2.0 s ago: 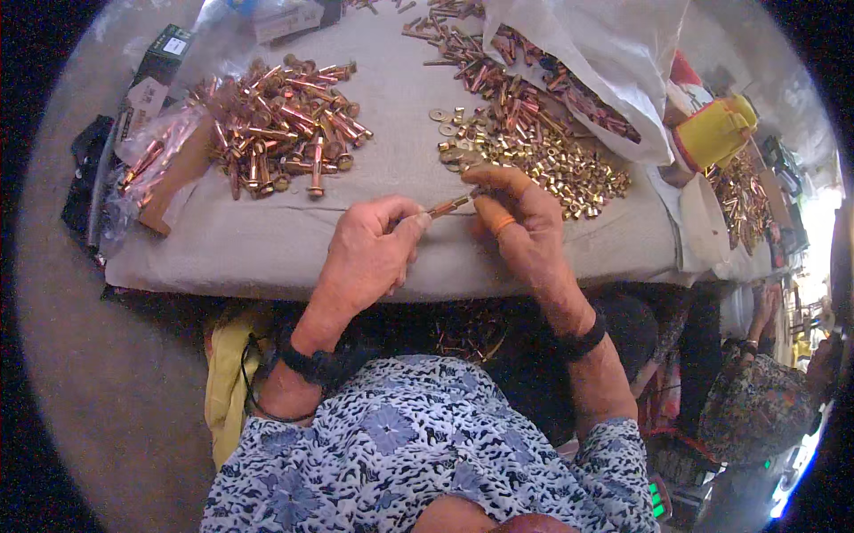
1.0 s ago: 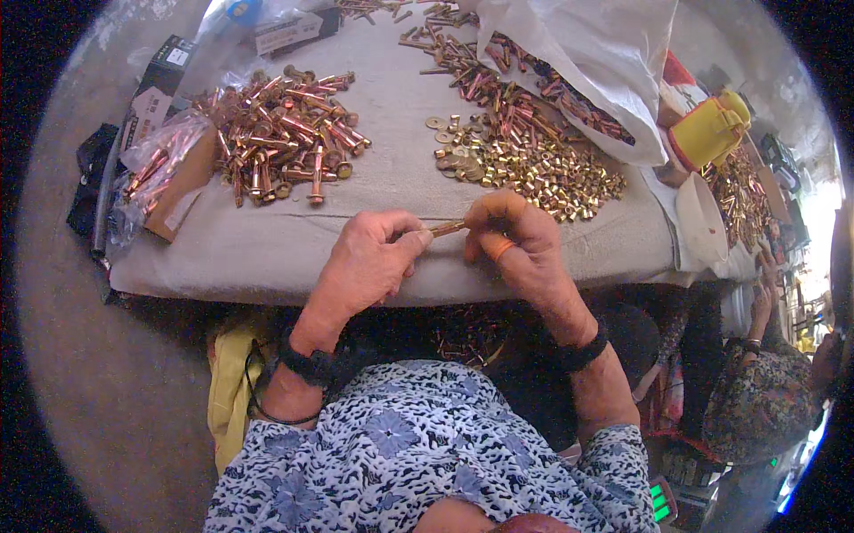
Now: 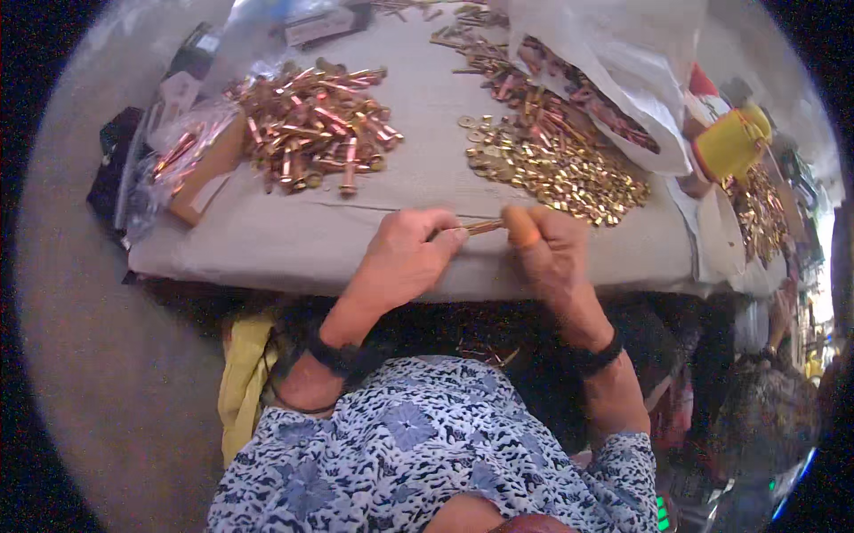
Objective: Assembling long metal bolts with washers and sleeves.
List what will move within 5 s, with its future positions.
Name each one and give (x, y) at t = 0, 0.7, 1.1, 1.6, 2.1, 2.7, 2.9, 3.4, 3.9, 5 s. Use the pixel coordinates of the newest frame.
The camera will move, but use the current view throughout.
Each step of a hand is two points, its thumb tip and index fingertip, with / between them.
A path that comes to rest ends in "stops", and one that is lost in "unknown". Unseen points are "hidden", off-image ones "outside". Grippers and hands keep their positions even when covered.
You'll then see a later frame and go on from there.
left hand: (461, 234)/(456, 237) (463, 233)/(459, 245) (463, 241)/(457, 254) (309, 113)/(303, 104) (424, 57)/(415, 51) (478, 44)/(453, 32) (500, 46)/(492, 36) (512, 55)/(507, 45) (540, 69)/(533, 58) (510, 60)/(492, 62)
right hand: (510, 219)/(512, 228) (521, 225)/(527, 226) (511, 221)/(522, 234) (500, 230)/(520, 246) (489, 251)/(509, 253) (493, 295)/(503, 277) (494, 294)/(506, 273) (493, 288)/(505, 266) (488, 288)/(501, 270) (510, 272)/(513, 253)

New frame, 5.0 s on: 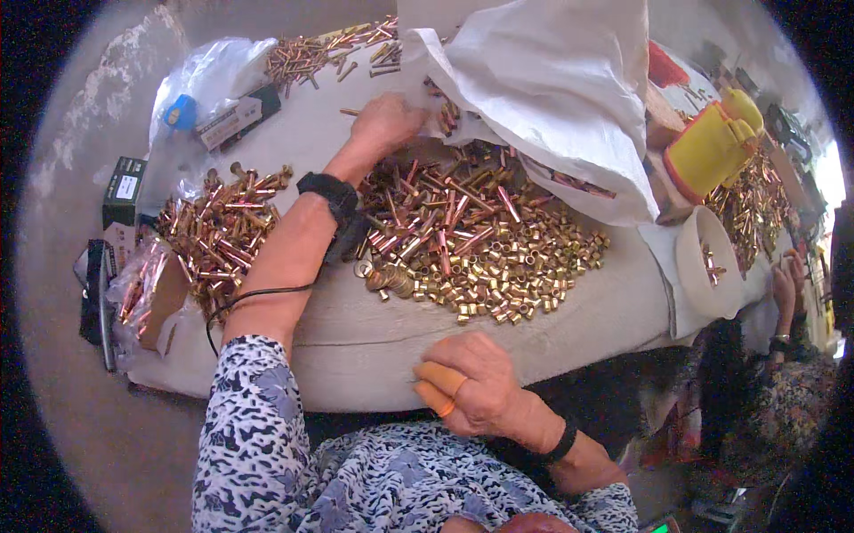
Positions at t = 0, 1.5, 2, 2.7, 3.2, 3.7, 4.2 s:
white woven sack: (540, 100) (564, 83) (569, 96) (573, 96) (560, 86) (557, 76) (557, 71)
handful of long brass bolts: (420, 193) (420, 193) (464, 109) (419, 180) (419, 209) (397, 203) (397, 203)
left hand: (423, 112)/(408, 117) (446, 72)/(440, 66) (477, 93)/(477, 81) (440, 160)/(432, 147) (409, 208)/(411, 185) (383, 132)/(363, 116) (373, 170)/(363, 164)
right hand: (425, 385)/(422, 372) (576, 92)/(581, 121) (579, 92)/(574, 108) (551, 103)/(554, 117) (533, 121)/(538, 137) (535, 125)/(548, 143) (526, 135)/(538, 144)

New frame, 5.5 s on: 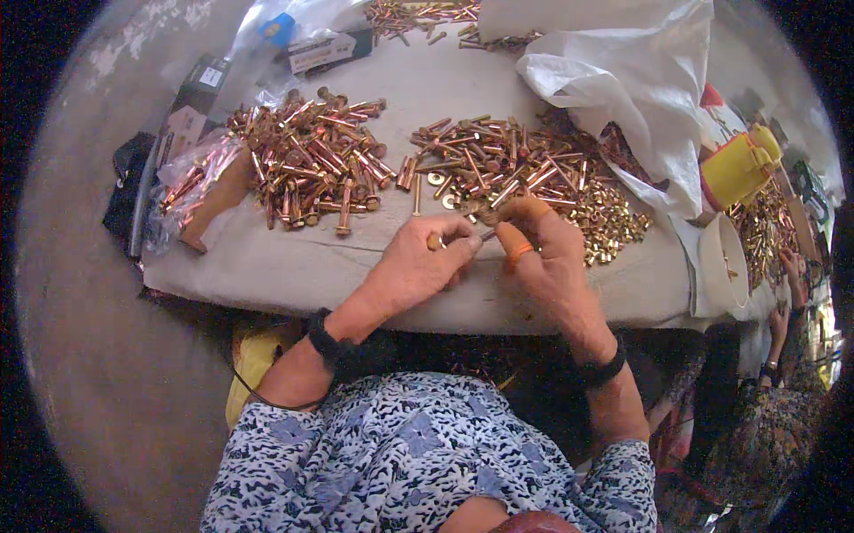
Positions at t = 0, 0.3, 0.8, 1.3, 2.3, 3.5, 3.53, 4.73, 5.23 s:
long brass bolt: (484, 236) (478, 259) (441, 234) (417, 234) (425, 233) (403, 244) (400, 249) (411, 251) (446, 247)
brass hex-head bolt: (435, 241) (429, 271) (383, 256) (368, 261) (382, 257) hidden hidden (367, 274) (398, 266)
flat brass washer: hidden hidden hidden hidden hidden (394, 265) (394, 262) (398, 264) (428, 258)
copper-colored metal sleeve: (403, 172) (403, 172) (403, 172) (403, 172) (403, 172) (403, 172) (403, 172) (463, 213) (465, 225)
copper-colored metal sleeve: (410, 173) (410, 173) (410, 173) (410, 173) (410, 173) (410, 173) (410, 173) (470, 215) (482, 235)
left hand: (476, 238)/(473, 249) (466, 267)/(462, 279) (418, 248)/(422, 263) (400, 250)/(400, 260) (405, 248)/(402, 256) (385, 260)/(393, 275) (382, 259)/(390, 275) (391, 266)/(393, 275) (422, 262)/(420, 270)
right hand: (500, 230)/(504, 212) (497, 246)/(499, 245) (516, 219)/(515, 206) (460, 223)/(466, 220) (464, 224)/(465, 216) (416, 275)/(389, 236) (414, 276)/(386, 234) (490, 230)/(475, 209) (491, 247)/(487, 224)

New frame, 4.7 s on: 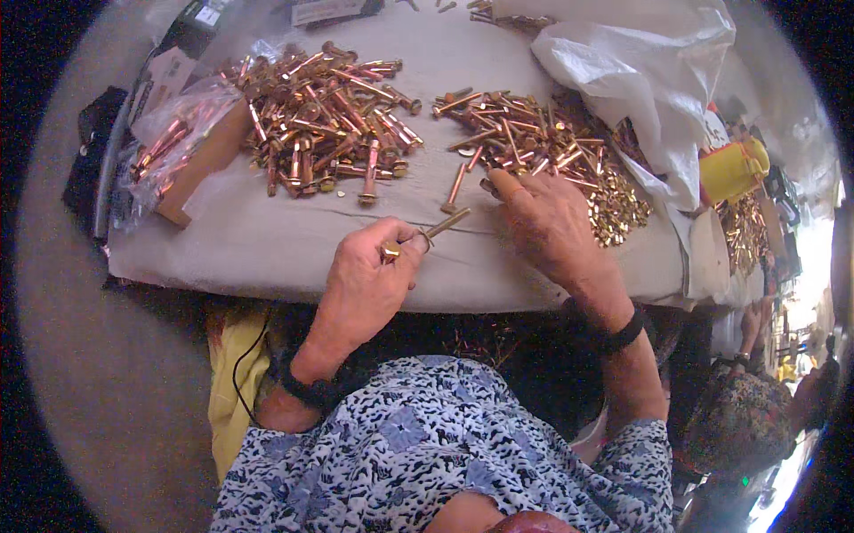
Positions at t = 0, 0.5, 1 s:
long brass bolt: (442, 225) (474, 222) (474, 229)
brass hex-head bolt: (390, 251) (422, 241) (430, 244)
flat brass washer: (426, 240) (455, 234) (458, 234)
copper-colored metal sleeve: (490, 188) (496, 200) (503, 204)
copper-colored metal sleeve: (498, 191) (513, 212) (516, 223)
left hand: (421, 242)/(417, 251) (451, 238)/(444, 247) (452, 241)/(443, 242)
right hand: (515, 207)/(502, 184) (520, 225)/(518, 201) (528, 233)/(527, 210)

